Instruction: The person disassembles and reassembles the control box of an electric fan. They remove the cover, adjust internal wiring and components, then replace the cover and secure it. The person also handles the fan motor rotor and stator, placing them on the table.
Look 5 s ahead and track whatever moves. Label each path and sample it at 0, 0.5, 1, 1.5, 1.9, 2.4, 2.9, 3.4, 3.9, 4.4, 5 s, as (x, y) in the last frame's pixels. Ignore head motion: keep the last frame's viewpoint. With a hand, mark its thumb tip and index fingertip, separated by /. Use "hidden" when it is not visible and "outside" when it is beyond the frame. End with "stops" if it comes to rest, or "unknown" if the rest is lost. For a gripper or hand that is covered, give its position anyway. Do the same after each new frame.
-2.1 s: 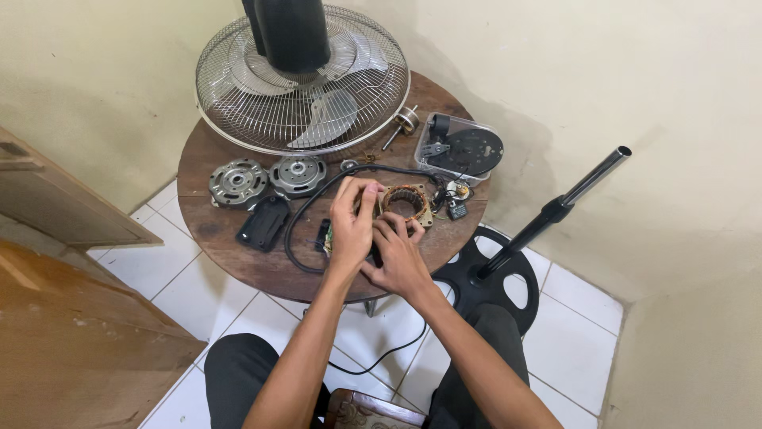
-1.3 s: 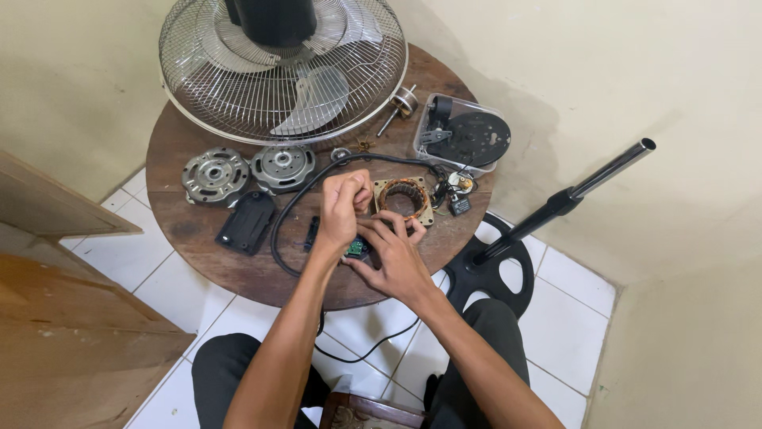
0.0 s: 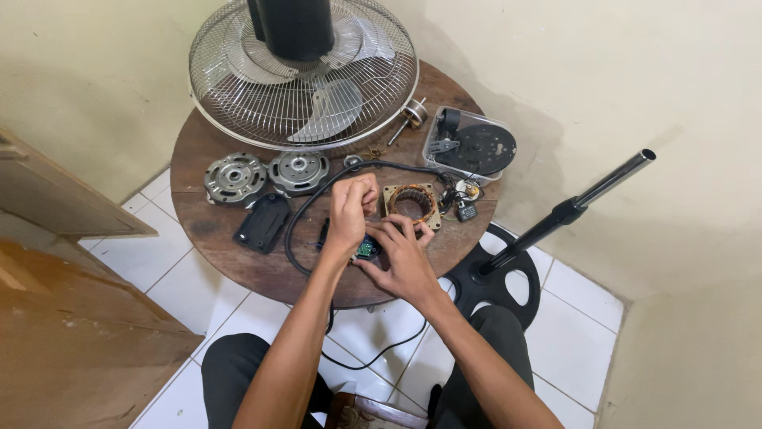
black-handled screwdriver: hidden hidden hidden hidden hidden (347, 204) (352, 221) (371, 198) (363, 205) (356, 211) (335, 220)
left hand: (366, 181)/(362, 204) (379, 178)/(371, 202) (355, 181)/(364, 198) (373, 172)/(370, 197) (389, 175)/(376, 199) (358, 184)/(360, 202) (355, 189)/(347, 214) (381, 175)/(372, 202) (367, 190)/(372, 211) (365, 180)/(351, 205) (309, 175)/(316, 200)

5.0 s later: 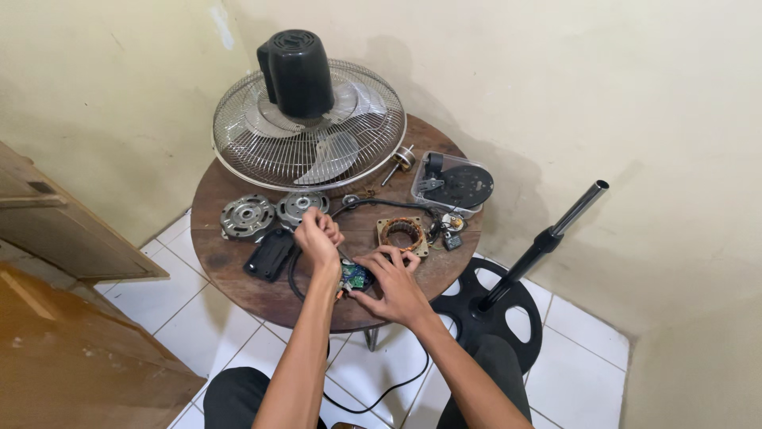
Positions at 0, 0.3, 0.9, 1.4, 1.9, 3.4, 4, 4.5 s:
black-handled screwdriver: (335, 244) (325, 247) (345, 240) (359, 233) (334, 243) (348, 221) (335, 225) (335, 238)
left hand: (312, 206)/(318, 227) (296, 210)/(306, 231) (343, 210)/(340, 232) (372, 222)/(381, 215) (331, 220)/(336, 233) (367, 216)/(347, 208) (344, 214)/(345, 200) (339, 240)/(342, 221)

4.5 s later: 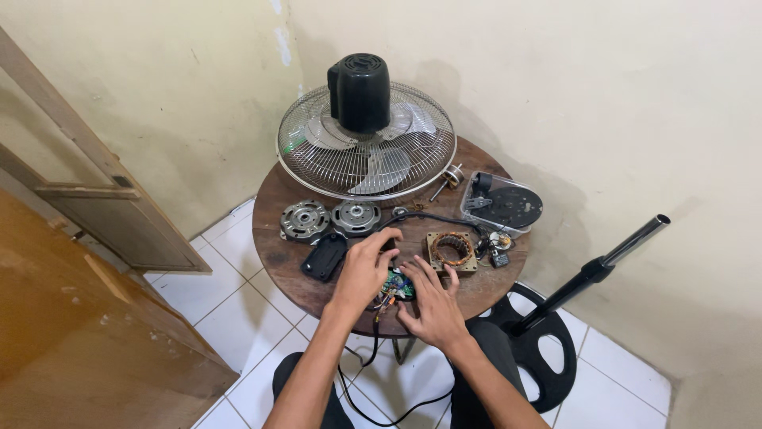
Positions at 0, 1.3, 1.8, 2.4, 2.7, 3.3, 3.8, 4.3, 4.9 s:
black control box with green circuit board and wires: (395, 284) (399, 290) (396, 272) (402, 269) (406, 269) (410, 268) (407, 267) stops
black-handled screwdriver: (388, 248) hidden (366, 280) (381, 279) (388, 283) (381, 285) (384, 283) (384, 291) (377, 288)
left hand: (391, 250)/(397, 232) (403, 260)/(402, 246) (374, 292)/(382, 263) (383, 285)/(388, 268) (388, 290)/(395, 274) (388, 291)/(396, 267) (380, 286)/(389, 276) (382, 294)/(396, 267) (383, 289)/(393, 270)
right hand: (399, 306)/(403, 266) (396, 309)/(412, 271) (401, 296)/(410, 252) (411, 299)/(410, 253) (406, 276)/(409, 254) (412, 272)/(412, 251) (404, 277)/(408, 251) stops

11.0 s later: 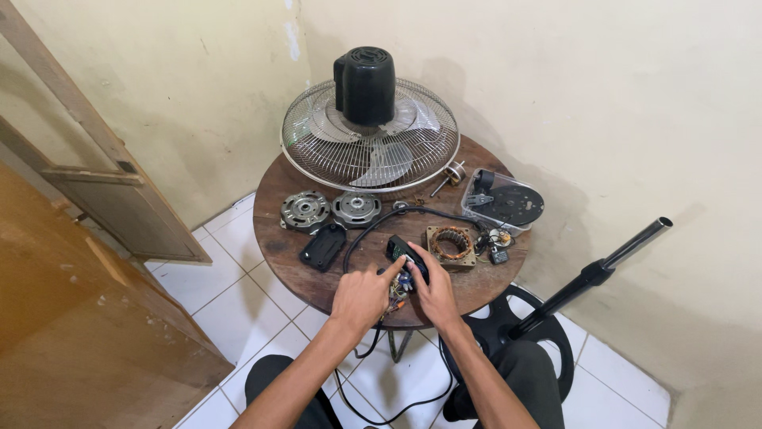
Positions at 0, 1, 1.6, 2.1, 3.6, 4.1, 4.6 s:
black control box with green circuit board and wires: (407, 260) (408, 258) (400, 274) (399, 260) (404, 248) stops
left hand: (400, 295)/(401, 257) (393, 285)/(393, 251) (389, 264)/(382, 255) (384, 250)/(374, 240) (384, 263)/(376, 253) (386, 269)/(380, 246) (381, 261)/(374, 255)
right hand: (410, 263)/(411, 243) (413, 265)/(414, 245) (419, 271)/(412, 251) (413, 271)/(415, 241) (414, 229)/(400, 233) (405, 254)/(403, 244) (394, 263)/(403, 245)

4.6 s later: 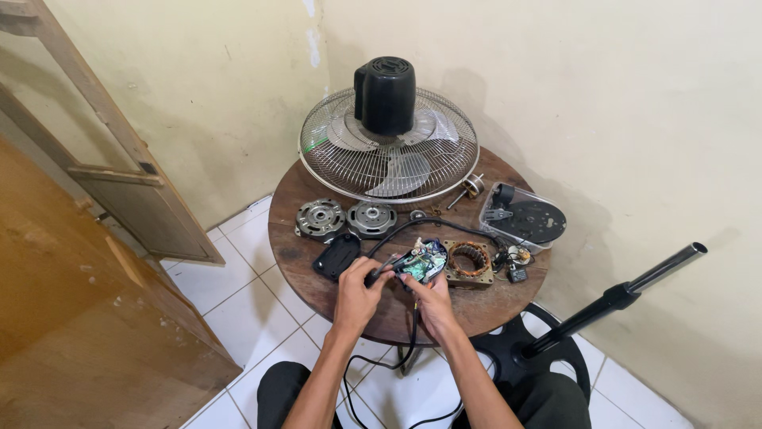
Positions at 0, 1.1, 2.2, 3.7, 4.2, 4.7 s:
black-handled screwdriver: (376, 275) (386, 299) (371, 273) (373, 272) (381, 286) (389, 280)
left hand: (392, 273)/(385, 266) (381, 298)/(389, 283) (396, 274)/(388, 271) (395, 275)/(385, 270) (394, 291)/(389, 278) (391, 288)/(393, 276)
right hand: (405, 275)/(415, 257) (402, 273)/(409, 262) (410, 272)/(419, 258) (414, 301)/(409, 289) (421, 294)/(426, 244) (409, 286)/(424, 239)

